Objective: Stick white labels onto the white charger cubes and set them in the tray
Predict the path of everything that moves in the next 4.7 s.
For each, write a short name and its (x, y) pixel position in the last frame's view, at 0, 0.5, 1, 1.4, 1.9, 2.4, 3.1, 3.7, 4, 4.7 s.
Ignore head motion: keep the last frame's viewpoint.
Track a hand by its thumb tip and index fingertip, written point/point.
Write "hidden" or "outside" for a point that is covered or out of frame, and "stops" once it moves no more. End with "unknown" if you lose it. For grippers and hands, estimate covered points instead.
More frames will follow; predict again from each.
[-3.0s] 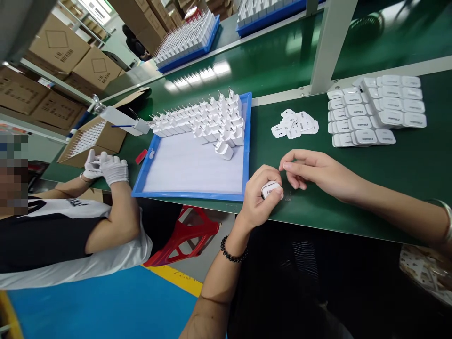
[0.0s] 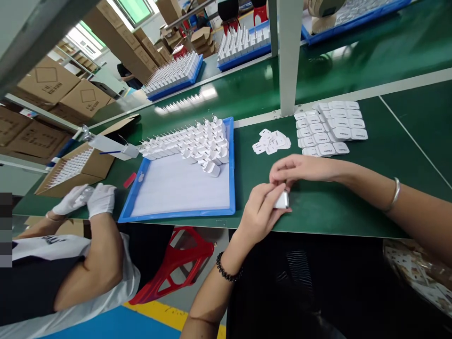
white charger cube: (281, 199) (261, 194) (262, 190) stops
white printed label: hidden (283, 146) (283, 148) (281, 150) (283, 151) (283, 147) (283, 149) (265, 190) stops
left hand: (289, 208)/(288, 185) (279, 201)/(262, 186) (273, 195)/(259, 176) (277, 196)/(263, 174) (277, 196)/(265, 175) (277, 196)/(266, 176) (277, 196)/(270, 179) (273, 205)/(262, 186) stops
right hand: (270, 181)/(272, 182) (280, 149)/(280, 145) (282, 151)/(278, 146) (285, 150)/(278, 150) (280, 153)/(284, 149) (282, 145)/(291, 149) (283, 144)/(289, 145) (262, 190)/(278, 194) (261, 193)/(278, 197) (260, 189)/(282, 195)

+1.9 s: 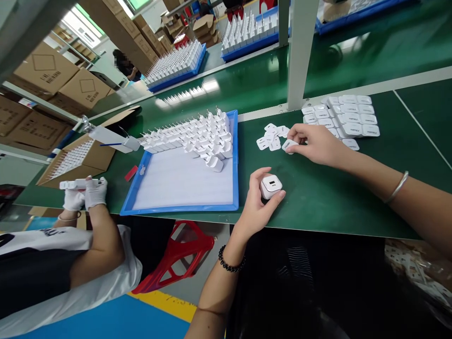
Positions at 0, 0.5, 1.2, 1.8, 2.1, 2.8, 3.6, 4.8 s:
white charger cube: (271, 187) (271, 187) (271, 187) (269, 188) (269, 189) (271, 188) (273, 190) (262, 204)
white printed label: (290, 146) (290, 143) (289, 144) (272, 185) (271, 187) (274, 186) (275, 187) (262, 204)
left hand: (283, 192)/(271, 170) (283, 192)/(272, 171) (282, 193)/(275, 175) (279, 201)/(268, 182) (281, 202)/(269, 181) (282, 200)/(271, 181) (285, 202)/(274, 183) (281, 203)/(270, 200)
right hand: (286, 148)/(290, 144) (288, 140)/(298, 144) (290, 139)/(296, 141) (269, 185)/(285, 191) (267, 188)/(284, 193) (266, 185)/(288, 191) (267, 187)/(295, 191) (267, 183)/(286, 193)

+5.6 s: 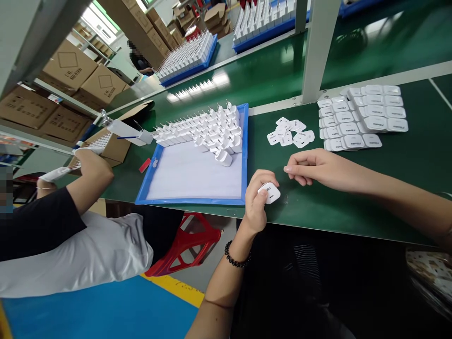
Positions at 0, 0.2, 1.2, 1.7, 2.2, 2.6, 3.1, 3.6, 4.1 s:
white charger cube: (268, 193) (265, 194) (200, 160) (200, 147) hidden hidden hidden hidden hidden
white charger cube: hidden hidden hidden hidden hidden (293, 183) (286, 180) (280, 180) (281, 180)
white printed label: (270, 192) (267, 193) (201, 157) hidden hidden hidden hidden hidden hidden
white printed label: hidden hidden hidden hidden hidden hidden (299, 142) (289, 169) (285, 176)
left hand: (265, 188)/(278, 189) (269, 188)/(276, 191) (202, 165)/(201, 156) (205, 156)/(201, 143) (232, 158)/(218, 134) (285, 187)/(295, 168) (297, 188)/(286, 174) (291, 189)/(277, 170) (293, 189)/(282, 170)

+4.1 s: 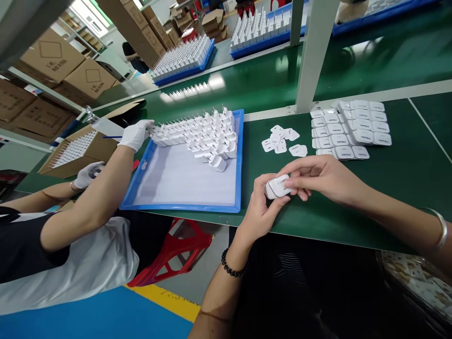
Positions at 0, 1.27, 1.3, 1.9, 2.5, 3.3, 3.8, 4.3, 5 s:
white charger cube: (276, 188) (278, 188) (278, 188) (278, 188) (279, 188) (273, 193) (263, 207) (262, 209) (264, 202)
white printed label: (280, 186) (281, 185) (281, 185) (282, 186) (282, 187) (274, 192) (264, 210) (263, 207) (265, 201)
left hand: (287, 198)/(277, 178) (288, 197)/(278, 178) (288, 198)/(279, 178) (290, 198)/(280, 179) (290, 198)/(281, 178) (285, 207)/(277, 182) (283, 211)/(271, 205) (272, 205)/(272, 209) (275, 198)/(271, 199)
right hand: (281, 186)/(277, 183) (280, 185)/(275, 181) (280, 184)/(275, 181) (280, 186)/(280, 180) (277, 186)/(284, 177) (283, 168)/(283, 170) (288, 163)/(287, 165) (288, 166)/(285, 163) (286, 168)/(284, 164)

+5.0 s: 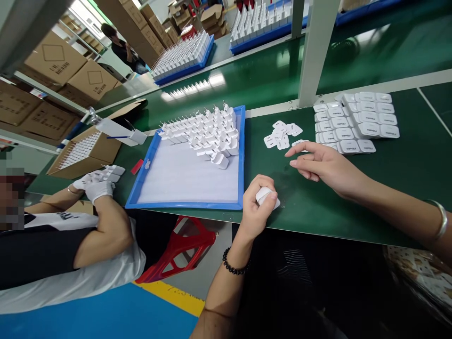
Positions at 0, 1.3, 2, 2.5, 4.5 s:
white charger cube: (267, 198) (187, 154) hidden hidden hidden
white charger cube: (220, 161) (220, 161) (210, 162) (180, 144) hidden
left hand: (278, 194)/(274, 195) (196, 162)/(186, 146) (217, 170)/(210, 163) (185, 135)/(184, 138) unknown

